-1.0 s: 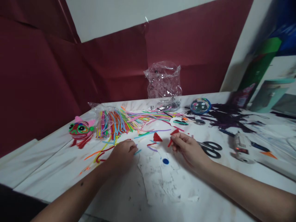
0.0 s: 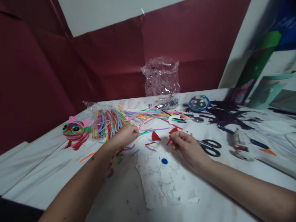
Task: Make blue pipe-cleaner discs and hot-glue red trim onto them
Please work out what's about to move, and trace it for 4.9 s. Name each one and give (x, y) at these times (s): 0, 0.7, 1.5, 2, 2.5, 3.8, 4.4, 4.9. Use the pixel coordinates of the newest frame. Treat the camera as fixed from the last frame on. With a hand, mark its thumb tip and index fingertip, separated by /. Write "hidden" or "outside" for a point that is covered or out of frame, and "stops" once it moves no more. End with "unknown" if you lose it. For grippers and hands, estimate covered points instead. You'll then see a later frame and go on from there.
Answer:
small bunch of short pipe-cleaner scraps: (169, 142) (168, 142) (162, 152) (168, 142) (165, 147) (161, 158) (166, 149) (166, 149)
left hand: (134, 135)/(136, 140) (132, 151)/(134, 153) (162, 149)/(160, 150) (135, 133)/(136, 136) (143, 136)/(144, 139) (166, 156)/(163, 162) (144, 140)/(146, 145) (97, 153)/(96, 157)
right hand: (169, 134)/(172, 140) (169, 135)/(172, 140) (161, 145)/(165, 149) (168, 135)/(173, 140) (165, 139)/(170, 143) unknown

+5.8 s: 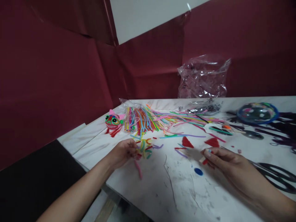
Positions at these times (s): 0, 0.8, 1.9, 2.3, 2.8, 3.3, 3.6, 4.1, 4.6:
small bunch of short pipe-cleaner scraps: (205, 158) (196, 158) (199, 161) (200, 160) (201, 155) (199, 156) (202, 154) (199, 154) (182, 159)
loose pile of multicolored pipe-cleaner offcuts: (142, 147) (142, 147) (142, 147) (142, 147) (142, 147) (131, 148) (129, 142) (120, 142) (120, 142)
left hand: (136, 152)/(137, 150) (178, 149)/(175, 142) (200, 162)/(198, 164) (205, 163)/(199, 170) (150, 145)/(152, 147) (159, 167)/(159, 146) (146, 156)/(150, 143) (158, 150)/(162, 149) (183, 159)/(182, 169)
right hand: (204, 152)/(206, 159) (200, 153)/(202, 163) (203, 154)/(203, 162) (207, 155)/(207, 163) (207, 150)/(209, 158) (206, 152)/(209, 161) (209, 149)/(211, 156) (205, 151)/(207, 158) (203, 162)/(197, 164)

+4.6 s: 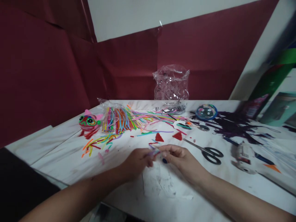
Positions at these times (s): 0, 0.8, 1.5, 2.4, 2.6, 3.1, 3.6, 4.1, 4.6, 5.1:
short red pipe-cleaner strip: (153, 143) (153, 143) (153, 143) (156, 147) (160, 150) (160, 150) (174, 163) (173, 164) (172, 165) (176, 167)
small bunch of short pipe-cleaner scraps: (153, 154) (124, 150) stops
right hand: (162, 151)/(160, 154) (175, 136)/(174, 139) (160, 140)/(158, 144) (154, 146)/(156, 146) (155, 144)/(157, 145) (154, 145)/(158, 153) (172, 157)/(175, 164) (173, 163)/(173, 164) (172, 158)/(169, 159) (177, 159)/(176, 164)

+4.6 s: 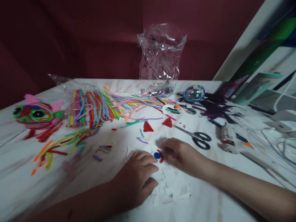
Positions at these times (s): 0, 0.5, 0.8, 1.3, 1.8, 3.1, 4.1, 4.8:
short red pipe-cleaner strip: (162, 157) (166, 159) (156, 164) (155, 159) (152, 157) (155, 159) (154, 158) (155, 157)
left hand: (154, 182)/(160, 177) (154, 178)/(160, 173) (152, 167)/(152, 165) (148, 162)/(150, 167) (128, 139)/(131, 133) (149, 163)/(150, 169) (149, 160)/(151, 164) (145, 157)/(145, 155)
right hand: (164, 154)/(161, 155) (171, 154)/(169, 160) (166, 162)/(162, 169) (157, 160)/(157, 165) (157, 157)/(160, 161) (157, 162)/(160, 165) (155, 160)/(161, 169) (156, 159)/(163, 167)

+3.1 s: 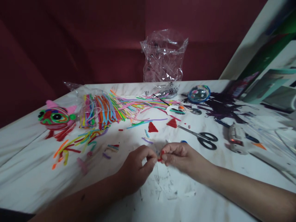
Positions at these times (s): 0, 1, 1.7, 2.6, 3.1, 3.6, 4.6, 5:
left hand: (154, 159)/(155, 165) (154, 157)/(156, 161) (150, 154)/(150, 152) (155, 159)/(154, 164) (155, 160)/(155, 166) (150, 164)/(153, 168) (156, 159)/(154, 165) (153, 158)/(154, 160)
right hand: (161, 159)/(164, 161) (159, 157)/(165, 166) (160, 155)/(167, 164) (161, 156)/(166, 163) (161, 157)/(167, 166) (158, 162)/(164, 171) (162, 156)/(164, 163) (163, 152)/(165, 159)

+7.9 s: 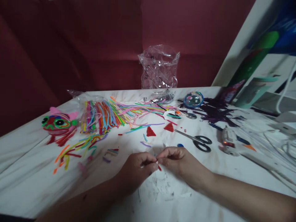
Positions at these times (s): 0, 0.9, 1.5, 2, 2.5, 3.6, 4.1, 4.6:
short red pipe-cleaner strip: (158, 165) (148, 150) (145, 147) (147, 147) (144, 145) (148, 149) (149, 151) (150, 153)
black-handled scissors: (195, 140) (195, 139) (173, 156) (171, 156) (172, 152) (175, 151) (172, 158) (176, 156)
left hand: (155, 165)/(157, 169) (148, 150)/(145, 157) (146, 148)/(143, 153) (147, 152)/(144, 155) (146, 150)/(142, 154) (148, 157)/(146, 158) (151, 158)/(149, 161) (150, 160)/(149, 161)
right hand: (157, 159)/(159, 164) (205, 143)/(195, 138) (184, 159)/(171, 149) (179, 158)/(169, 150) (181, 157)/(171, 148) (184, 156)/(173, 148) (182, 161)/(171, 153) (184, 160)/(173, 151)

